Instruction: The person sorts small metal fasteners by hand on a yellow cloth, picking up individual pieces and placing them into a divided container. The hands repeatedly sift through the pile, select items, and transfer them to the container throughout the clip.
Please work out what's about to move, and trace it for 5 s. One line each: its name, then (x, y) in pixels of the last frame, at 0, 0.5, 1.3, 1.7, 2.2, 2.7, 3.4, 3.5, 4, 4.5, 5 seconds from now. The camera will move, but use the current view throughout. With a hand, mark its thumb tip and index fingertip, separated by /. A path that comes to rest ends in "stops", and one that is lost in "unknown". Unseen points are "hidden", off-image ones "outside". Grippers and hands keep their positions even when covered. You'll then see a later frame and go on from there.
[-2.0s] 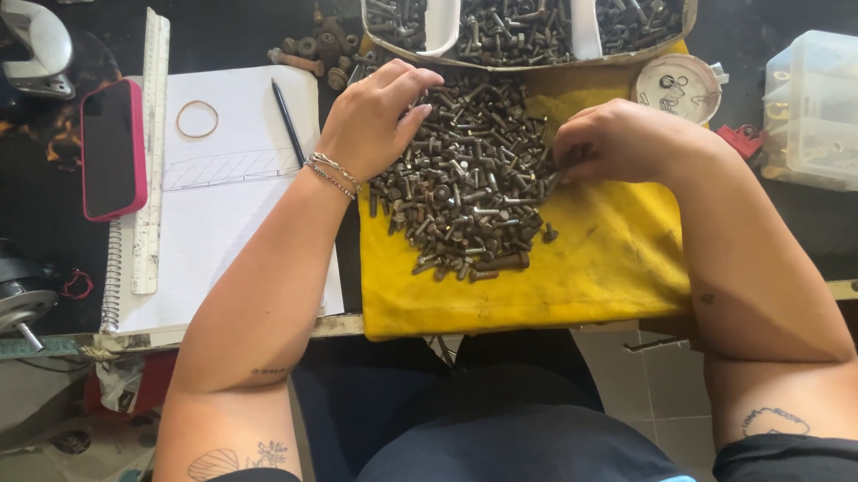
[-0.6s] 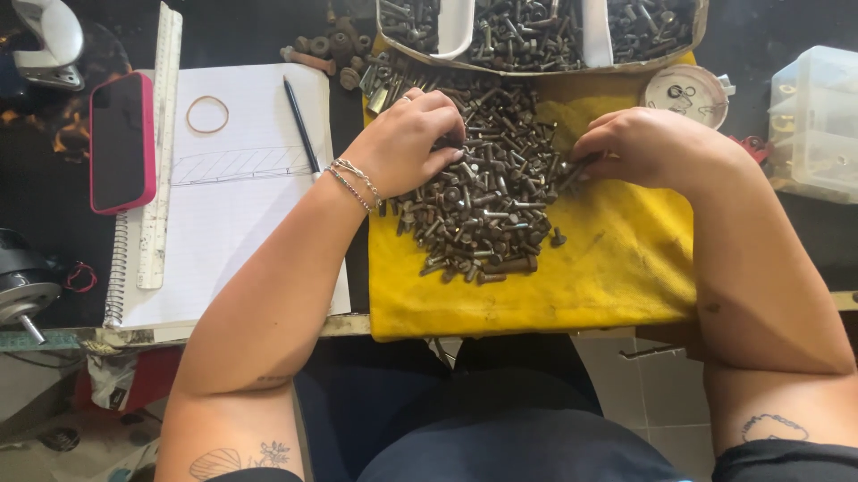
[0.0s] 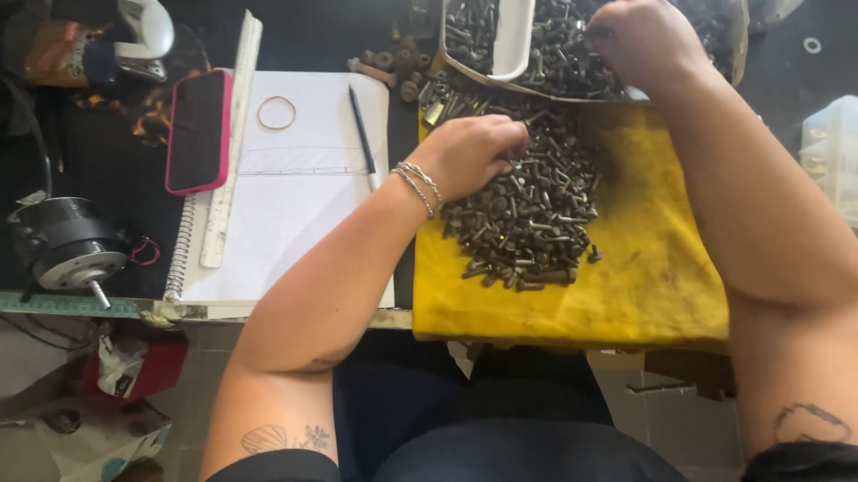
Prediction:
small silver screw: hidden hidden hidden hidden hidden hidden (519, 135) (519, 135) (582, 53) hidden hidden
small dark screw: hidden hidden hidden hidden hidden hidden (493, 120) (497, 109) (500, 109) (507, 110) (567, 58)
left hand: (506, 164)/(517, 153) (512, 154)/(525, 137) (514, 147)/(520, 127) (500, 132)/(506, 117) (466, 100)/(479, 86) (476, 135)/(486, 116) (485, 119)/(489, 119) (490, 109)/(492, 108) (495, 106)/(496, 107) (511, 106)/(509, 95) (496, 110)/(502, 86)
right hand: (625, 47)/(618, 52) (573, 52)/(568, 46) (629, 23)/(637, 18) (543, 156)/(530, 138) (554, 99)/(553, 97) (548, 101)/(546, 89) (517, 147)/(516, 130) (517, 147)/(518, 131) (578, 64)/(594, 62) (513, 122)/(510, 113) (576, 67)/(575, 65)

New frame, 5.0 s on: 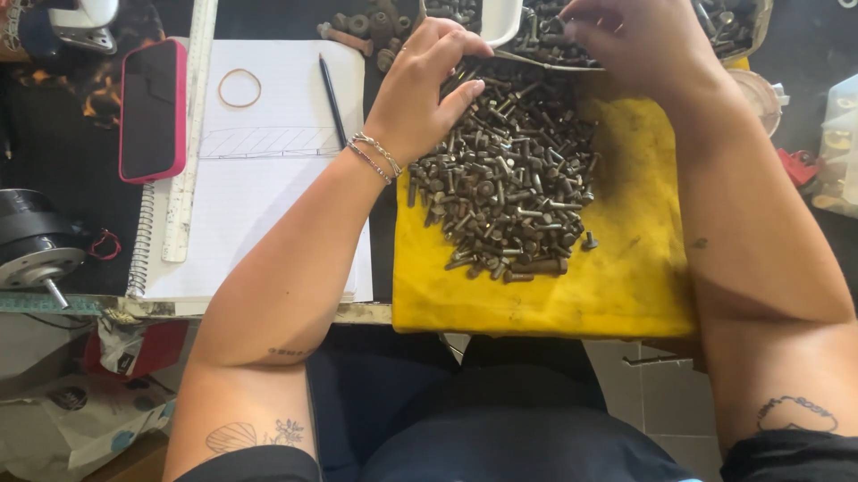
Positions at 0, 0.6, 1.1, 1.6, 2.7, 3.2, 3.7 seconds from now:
dark steel bolt: hidden hidden hidden hidden (514, 104) (539, 75) (579, 21)
left hand: (480, 83)/(487, 55) (472, 92)/(482, 72) (469, 97)/(474, 87) (472, 120)/(469, 110) (453, 114)/(463, 100) (459, 117)/(467, 114) (460, 123)/(465, 120)
right hand: (573, 30)/(571, 29) (508, 129)/(497, 98) (512, 127)/(501, 92) (558, 47)/(581, 19) (523, 113)/(519, 90) (540, 87)/(530, 67) (581, 33)/(592, 27)

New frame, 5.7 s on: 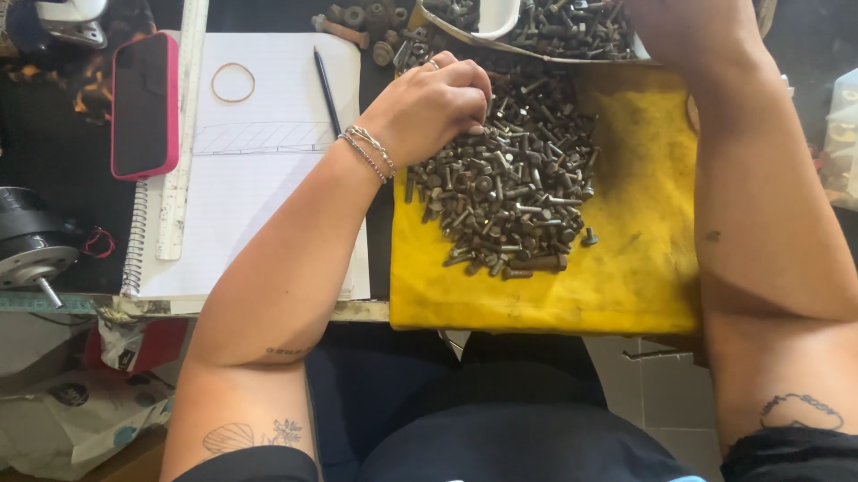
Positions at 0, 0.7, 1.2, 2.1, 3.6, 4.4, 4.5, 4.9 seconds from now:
small steel bolt: hidden hidden hidden hidden hidden (486, 159) (487, 158) (489, 100)
left hand: (483, 126)/(471, 122) (485, 92)/(477, 93) (483, 105)/(473, 98) (478, 109)/(469, 101) (476, 120)/(471, 110) (491, 171)/(476, 161) (491, 166)/(477, 157) (492, 90)/(475, 93)

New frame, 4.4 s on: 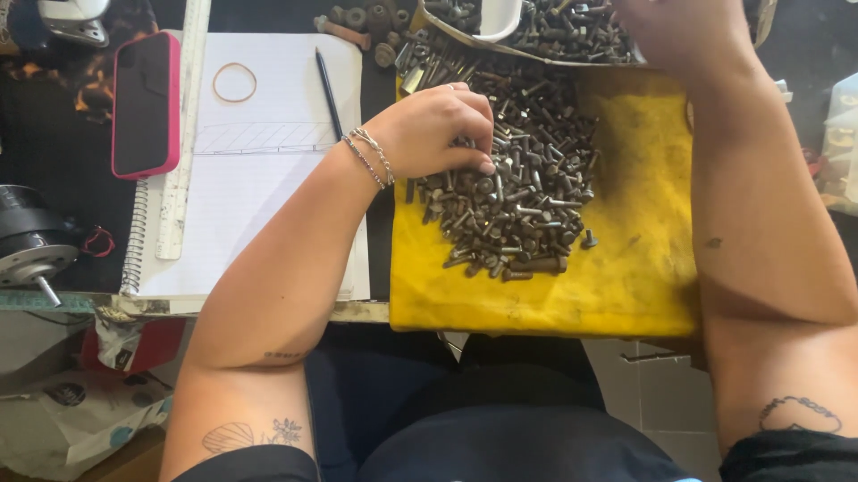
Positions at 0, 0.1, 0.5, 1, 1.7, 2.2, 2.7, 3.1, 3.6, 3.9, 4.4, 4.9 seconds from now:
small steel bolt: (489, 161) (491, 160) (493, 101) hidden hidden hidden hidden hidden hidden hidden hidden hidden
small steel screw: hidden hidden hidden hidden hidden hidden hidden (466, 157) (480, 122) (489, 107) (573, 19) hidden
left hand: (494, 172)/(479, 163) (495, 167)/(480, 158) (496, 91)/(479, 95) (489, 66)/(472, 63) (489, 117)/(479, 107) (482, 140)/(484, 117) (469, 172)/(468, 153) (466, 165)/(464, 159) (478, 125)/(471, 116) (487, 120)/(486, 99) (481, 130)/(482, 107) (467, 139)/(463, 128)
right hand: (598, 9)/(611, 6) (581, 21)/(585, 17) (494, 109)/(504, 116) (523, 131)/(522, 128) (676, 36)/(674, 43) (538, 162)/(523, 138) (497, 181)/(488, 169) (510, 154)/(505, 144) (556, 33)/(562, 45) (491, 119)/(481, 110) (582, 7)/(598, 17) (503, 201)/(483, 168)

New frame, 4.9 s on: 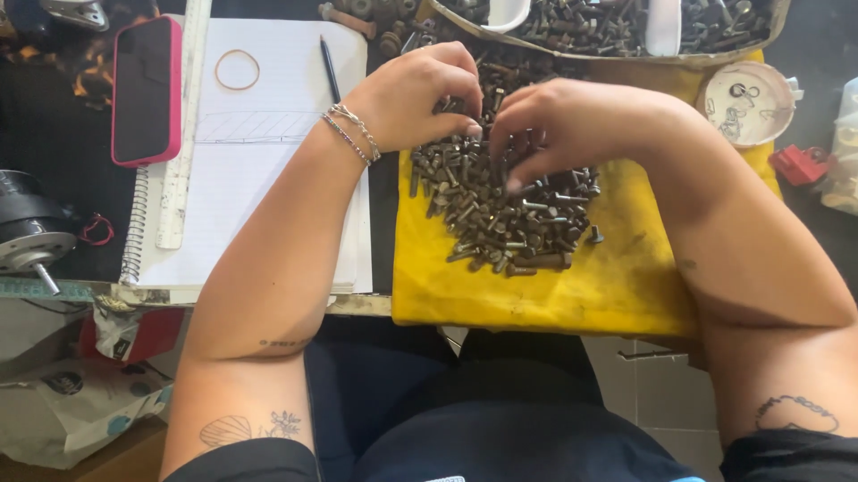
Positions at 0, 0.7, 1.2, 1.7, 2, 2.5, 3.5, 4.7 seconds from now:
long silver bolt: (504, 171) (505, 142) hidden hidden hidden hidden hidden hidden
thin copper-colored nail: hidden hidden hidden (505, 132) (506, 110) (509, 75) outside hidden
left hand: (477, 130)/(473, 119) (475, 174)/(485, 150) (489, 179)/(494, 166) (500, 161)/(482, 159) (503, 147)/(488, 144) (500, 83)/(480, 93) (453, 44)/(449, 52) (419, 17)/(422, 26)
right hand: (512, 193)/(492, 160) (512, 141)/(501, 140) (524, 162)/(513, 157) (584, 43)/(591, 51) (615, 24)/(635, 32) (497, 113)/(489, 75) outside outside

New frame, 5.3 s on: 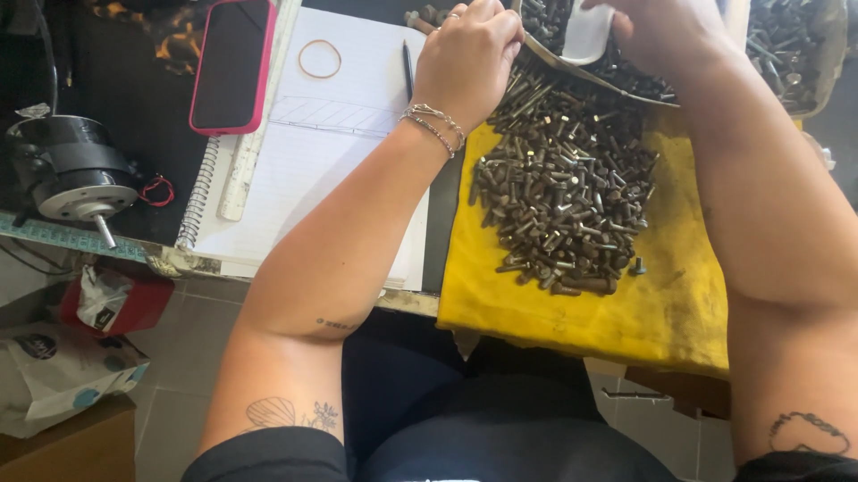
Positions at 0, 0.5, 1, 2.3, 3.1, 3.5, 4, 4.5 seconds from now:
left hand: (511, 39)/(512, 45) (511, 40)/(509, 48) (512, 43)/(510, 48) (512, 214)/(570, 159) (508, 184)/(518, 178) (531, 182)/(535, 170) (623, 170)/(621, 159) (545, 193)/(551, 159)

